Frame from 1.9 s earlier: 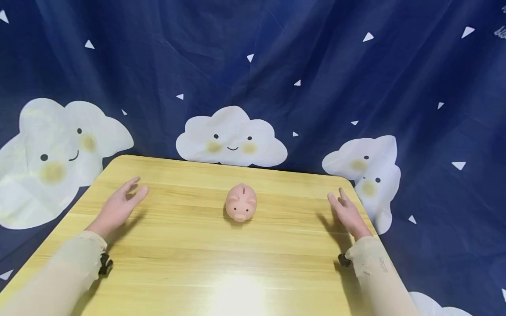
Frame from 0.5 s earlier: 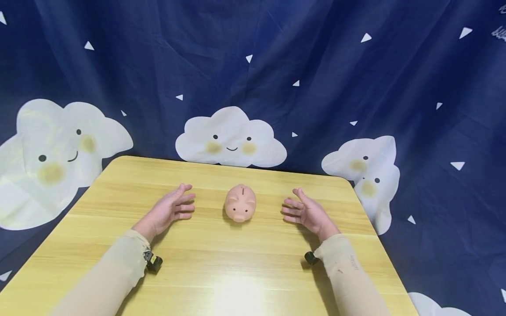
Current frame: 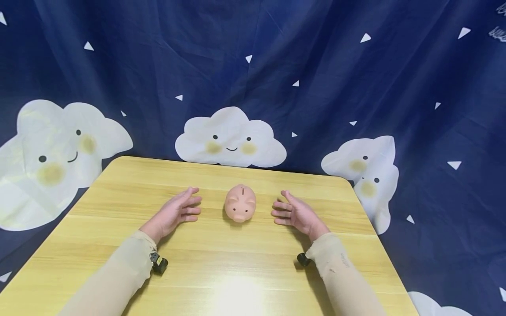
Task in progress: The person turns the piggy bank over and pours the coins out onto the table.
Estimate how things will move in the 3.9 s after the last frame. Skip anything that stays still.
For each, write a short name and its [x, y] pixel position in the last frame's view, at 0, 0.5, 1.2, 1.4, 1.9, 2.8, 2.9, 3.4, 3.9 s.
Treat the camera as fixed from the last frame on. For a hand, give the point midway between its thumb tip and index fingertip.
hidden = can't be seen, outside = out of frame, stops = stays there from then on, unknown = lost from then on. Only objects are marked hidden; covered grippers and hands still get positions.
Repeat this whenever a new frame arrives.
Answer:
left hand: [192, 189] [210, 190] [225, 192] stops
right hand: [282, 192] [268, 191] [255, 192] [254, 193] stops

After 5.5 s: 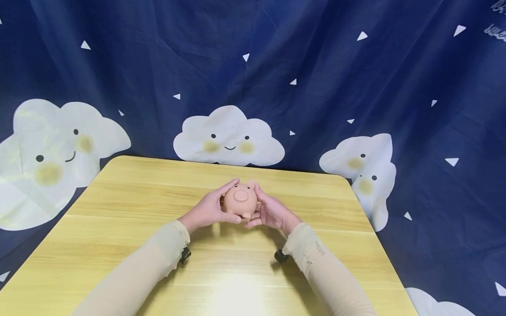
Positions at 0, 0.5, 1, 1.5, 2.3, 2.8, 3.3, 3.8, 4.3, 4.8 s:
black round stopper: hidden [240, 213] [231, 203] [231, 203] [241, 193] [242, 192] [240, 192] [238, 190] [235, 190] [238, 195]
left hand: [238, 199] [234, 196] [225, 184] [226, 187] [236, 194] [234, 189] [233, 190] [230, 189] [228, 188] [233, 192]
right hand: [246, 191] [243, 191] [241, 189] [237, 199] [242, 194] [244, 193] [242, 193] [243, 191] [242, 191] [238, 198]

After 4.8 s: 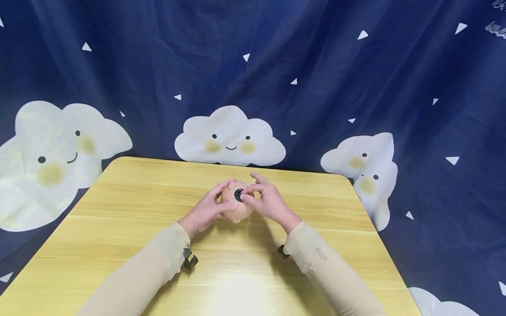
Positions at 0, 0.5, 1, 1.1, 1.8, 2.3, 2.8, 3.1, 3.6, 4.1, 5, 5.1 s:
pink piggy bank: [236, 202] [238, 209] [235, 216] [235, 216] [233, 221] [227, 217] [227, 217] [227, 217] [226, 204] [231, 202] [234, 199] [235, 199]
black round stopper: [240, 195] [243, 203] [240, 209] [240, 209] [243, 202] [300, 192] [307, 203] stops
left hand: [234, 192] [237, 197] [235, 203] [235, 203] [231, 207] [223, 203] [223, 202] [224, 202] [222, 192] [225, 190] [227, 193] [228, 193]
right hand: [240, 197] [242, 204] [237, 207] [239, 212] [244, 201] [303, 195] [311, 207] [312, 203] [270, 189] [241, 191] [243, 194] [242, 195]

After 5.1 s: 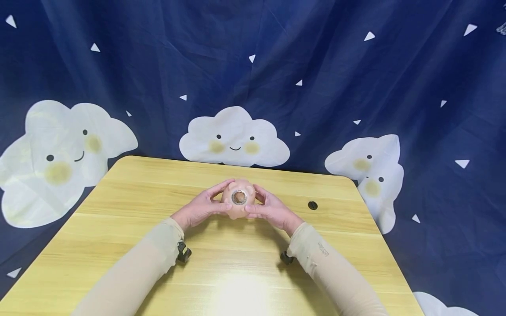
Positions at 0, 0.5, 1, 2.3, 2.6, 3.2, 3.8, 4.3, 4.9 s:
left hand: [232, 194] [233, 195] [232, 184] [232, 191] [233, 191] [230, 179] [231, 183] [232, 189] [230, 185]

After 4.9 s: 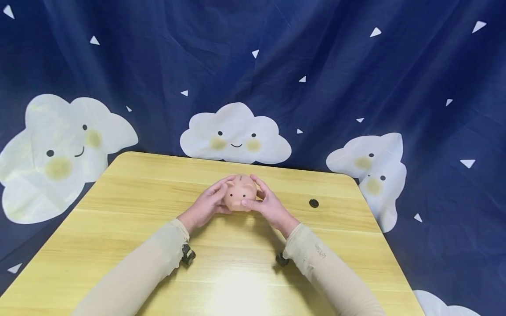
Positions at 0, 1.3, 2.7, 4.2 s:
pink piggy bank: [240, 193] [241, 200] [244, 196] [249, 184]
right hand: [245, 187] [249, 190] [254, 182] [259, 177]

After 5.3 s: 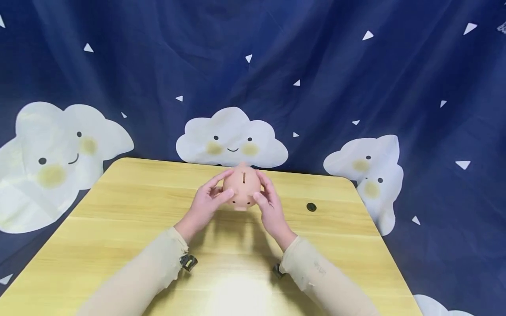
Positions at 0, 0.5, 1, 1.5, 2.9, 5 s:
pink piggy bank: [243, 187] [241, 205] [242, 183] [238, 208] [243, 192] [242, 198]
left hand: [230, 181] [231, 192] [232, 173] [228, 193] [234, 179] [235, 178]
right hand: [253, 183] [251, 193] [253, 175] [247, 194] [254, 182] [254, 181]

